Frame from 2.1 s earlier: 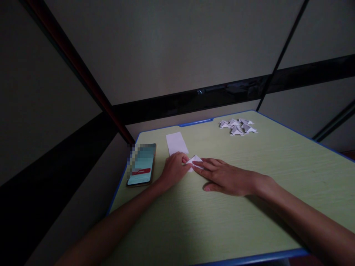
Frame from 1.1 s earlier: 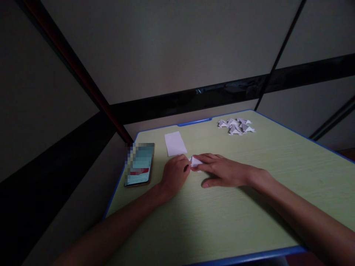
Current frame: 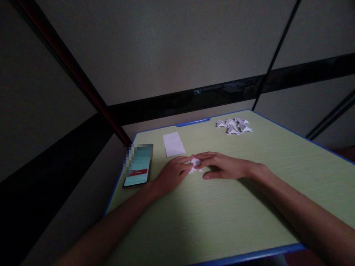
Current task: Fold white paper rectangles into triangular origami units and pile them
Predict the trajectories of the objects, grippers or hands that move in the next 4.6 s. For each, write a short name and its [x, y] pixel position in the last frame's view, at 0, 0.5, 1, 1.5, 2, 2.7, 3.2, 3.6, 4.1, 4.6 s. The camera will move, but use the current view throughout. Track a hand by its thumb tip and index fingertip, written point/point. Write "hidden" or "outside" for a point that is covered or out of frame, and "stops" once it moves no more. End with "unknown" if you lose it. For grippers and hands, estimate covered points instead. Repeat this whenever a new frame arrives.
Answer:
left hand: [192, 169]/[198, 168] [191, 169]/[196, 170] [191, 169]/[196, 170] [190, 171]/[196, 166] [200, 181]/[202, 170] [193, 175]/[201, 167] [189, 185]/[197, 179] [190, 185]/[196, 179] [187, 182]/[196, 179] [185, 181]/[197, 180]
right hand: [206, 180]/[195, 170] [205, 179]/[195, 170] [205, 178]/[194, 170] [202, 170]/[197, 170] [207, 159]/[204, 161] [204, 165]/[202, 169] [203, 165]/[203, 169] [201, 162]/[202, 165] stops

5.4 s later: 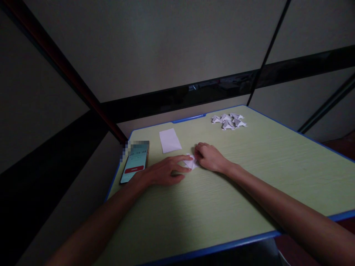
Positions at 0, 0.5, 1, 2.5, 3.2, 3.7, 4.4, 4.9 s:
left hand: [181, 177]/[192, 173] [182, 177]/[192, 174] [187, 180]/[194, 162] [189, 183]/[198, 168] [188, 186]/[198, 167] [188, 185]/[198, 170] stops
right hand: [199, 158]/[197, 159] [199, 156]/[196, 158] [199, 156]/[196, 158] [196, 155]/[198, 154] [197, 155]/[200, 155] [196, 157]/[200, 156] [194, 164]/[199, 156] [196, 157]/[201, 156]

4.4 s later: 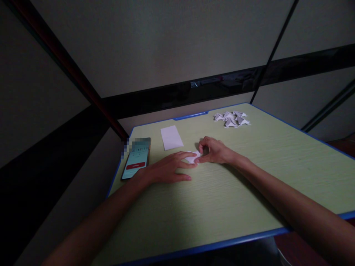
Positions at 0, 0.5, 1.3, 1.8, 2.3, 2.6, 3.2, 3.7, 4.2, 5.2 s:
right hand: [196, 161]/[201, 154] [198, 155]/[203, 153] [198, 154]/[203, 152] [199, 153]/[202, 152] [197, 158]/[202, 152] [195, 162]/[201, 153] [201, 152]/[205, 153] [203, 149]/[204, 151] [199, 159]/[202, 157] [200, 154]/[205, 153]

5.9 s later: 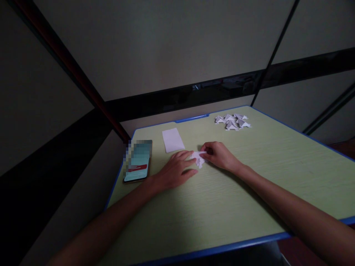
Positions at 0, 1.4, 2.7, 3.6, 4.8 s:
right hand: [202, 155]/[202, 156] [203, 158]/[204, 163] [204, 160]/[204, 162] [205, 162]/[207, 164] [208, 170]/[200, 157]

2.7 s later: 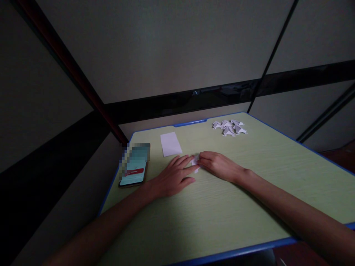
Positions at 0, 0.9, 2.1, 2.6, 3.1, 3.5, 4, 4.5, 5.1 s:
right hand: [200, 165]/[201, 167] [202, 167]/[203, 169] [205, 175]/[197, 162] [202, 173]/[195, 161] [200, 172]/[193, 159] [205, 173]/[198, 164] [210, 174]/[211, 173] [206, 172]/[199, 164] [198, 170]/[193, 161]

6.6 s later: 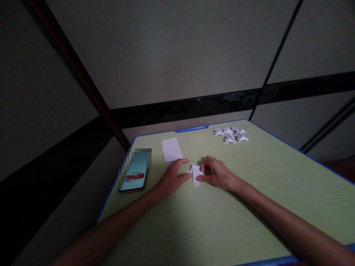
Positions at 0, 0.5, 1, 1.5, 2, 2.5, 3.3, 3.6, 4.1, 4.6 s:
folded white origami unit: [196, 174] [191, 169] [193, 172] [191, 169] [191, 164] [203, 151] [215, 141] [218, 138] stops
white paper rectangle: [172, 149] [172, 149] [172, 149] [172, 149] [172, 149] [172, 149] [172, 149] [172, 149] [172, 149] [190, 158]
left hand: [190, 174]/[190, 162] [193, 168]/[189, 172] [193, 169]/[189, 173] [190, 166]/[188, 170] [184, 161]/[185, 165] [184, 161]/[187, 161] [185, 164]/[189, 164] [185, 166]/[189, 165] [171, 163]/[174, 163] [190, 176]/[195, 181]
right hand: [198, 178]/[203, 173] [191, 177]/[198, 176] [192, 180]/[200, 180] [193, 172]/[197, 174] [196, 164]/[199, 171] [210, 152]/[213, 155] unknown

